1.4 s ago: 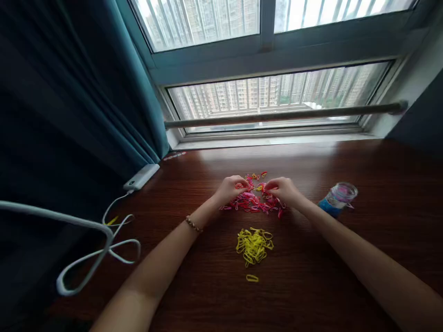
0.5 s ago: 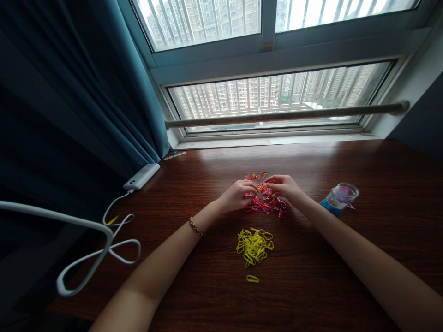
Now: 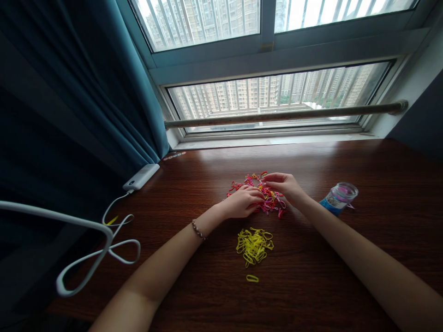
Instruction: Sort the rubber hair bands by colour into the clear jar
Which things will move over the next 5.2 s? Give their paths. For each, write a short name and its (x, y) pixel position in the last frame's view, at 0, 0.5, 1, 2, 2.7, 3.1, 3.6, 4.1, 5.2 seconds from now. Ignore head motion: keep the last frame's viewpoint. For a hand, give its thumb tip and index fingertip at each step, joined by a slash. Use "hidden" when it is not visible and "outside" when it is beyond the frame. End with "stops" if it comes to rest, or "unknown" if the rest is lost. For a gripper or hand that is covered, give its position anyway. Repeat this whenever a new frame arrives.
yellow hair band: hidden hidden hidden (258, 189) (262, 238) hidden hidden hidden hidden
yellow hair band: hidden hidden hidden hidden hidden hidden (256, 186) (251, 187) (265, 229)
left hand: (260, 206)/(266, 207) (261, 206)/(266, 205) (259, 202)/(264, 201) (256, 195)/(260, 193) (257, 241)/(264, 239) (255, 195)/(262, 192) (257, 198)/(260, 193) (253, 189)/(250, 188) (264, 231)/(267, 230)
right hand: (266, 183)/(264, 179) (273, 194)/(275, 193) (271, 190)/(270, 189) (267, 185)/(269, 188) (266, 184)/(268, 187) (256, 226)/(256, 226) (275, 193)/(271, 193) (278, 195)/(270, 196) (276, 184)/(270, 185)

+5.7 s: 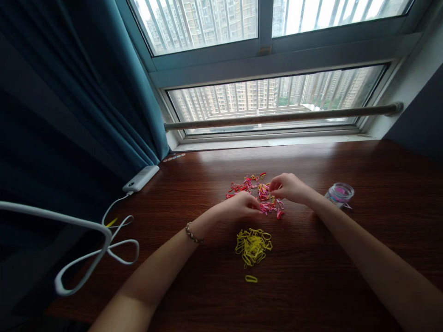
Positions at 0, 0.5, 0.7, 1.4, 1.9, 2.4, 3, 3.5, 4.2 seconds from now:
yellow hair band: hidden hidden hidden hidden (248, 186) (247, 185) (257, 195) (256, 192) hidden
yellow hair band: hidden hidden hidden hidden (274, 195) (271, 187) (254, 232) hidden hidden
left hand: (263, 215)/(262, 217) (259, 199)/(263, 184) (255, 193)/(258, 181) (254, 196)/(260, 191) (249, 187)/(247, 188) (248, 184)/(247, 184) (257, 197)/(257, 198) (256, 195)/(256, 197) (242, 185)/(246, 183)
right hand: (272, 194)/(270, 195) (280, 195)/(273, 199) (282, 194)/(276, 196) (279, 199)/(275, 204) (277, 199)/(276, 197) (273, 190)/(272, 190) (258, 233)/(252, 233) (273, 191)/(268, 190) (267, 186)/(263, 185)

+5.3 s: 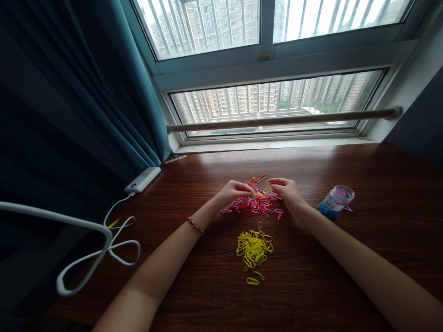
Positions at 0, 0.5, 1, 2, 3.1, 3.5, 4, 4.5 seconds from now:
yellow hair band: (255, 195) (260, 227) hidden hidden hidden hidden hidden hidden
yellow hair band: hidden hidden hidden hidden (245, 183) (246, 185) (253, 226) (241, 224)
left hand: (253, 196)/(255, 195) (259, 229)/(258, 231) (254, 190)/(257, 184) (256, 189)/(257, 182) (247, 186)/(245, 185) (245, 185)/(246, 187) (254, 227)/(254, 226) (256, 202)/(264, 203)
right hand: (270, 186)/(268, 182) (271, 183)/(268, 183) (269, 187)/(265, 188) (260, 201)/(258, 201) (269, 180)/(264, 179) (257, 200)/(255, 209) (270, 187)/(265, 185) (273, 192)/(265, 193)

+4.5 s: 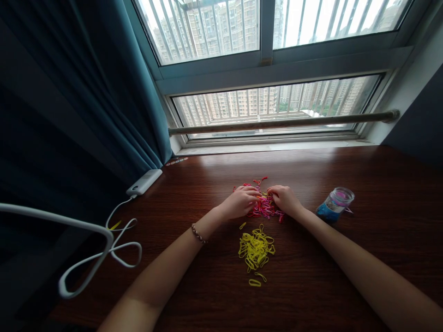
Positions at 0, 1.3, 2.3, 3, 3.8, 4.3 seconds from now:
yellow hair band: (265, 194) (267, 195) (262, 208) hidden hidden hidden
left hand: (258, 204)/(265, 205) (257, 213)/(257, 209) (247, 197)/(256, 194) (248, 203)/(262, 203) (250, 197)/(254, 199) (252, 198)/(253, 199)
right hand: (274, 194)/(266, 195) (271, 192)/(269, 194) (261, 210)/(258, 210) (270, 196)/(261, 198) (270, 189)/(268, 187) (267, 192)/(267, 190)

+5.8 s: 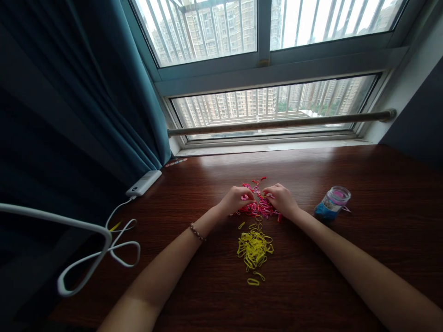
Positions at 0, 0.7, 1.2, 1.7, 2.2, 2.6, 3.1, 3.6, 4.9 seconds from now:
left hand: (255, 202)/(254, 201) (255, 196)/(256, 198) (245, 199)/(255, 197) (243, 196)/(253, 194) (243, 199)/(254, 196) (245, 193)/(254, 190) (249, 195)/(247, 193) (259, 233)/(260, 233) (253, 207)/(252, 205)
right hand: (268, 195)/(262, 193) (269, 196)/(268, 198) (271, 189)/(268, 189) (270, 185)/(269, 186) (270, 186)/(269, 186) (266, 186)/(265, 187) (270, 197)/(266, 198) (272, 195)/(270, 196) (267, 197)/(265, 198)

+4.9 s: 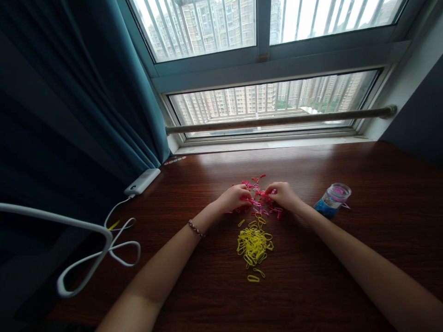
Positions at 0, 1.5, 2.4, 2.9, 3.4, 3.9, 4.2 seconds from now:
left hand: (253, 205)/(252, 203) (246, 196)/(250, 190) (237, 178)/(241, 174) (225, 212)/(225, 210) (243, 209)/(244, 210) (252, 235)/(260, 225) (253, 245)/(266, 237)
right hand: (266, 195)/(265, 195) (260, 199)/(256, 191) (271, 182)/(264, 179) (259, 212)/(259, 214) (267, 219)/(267, 221) (268, 231)/(259, 229) (267, 233)/(258, 233)

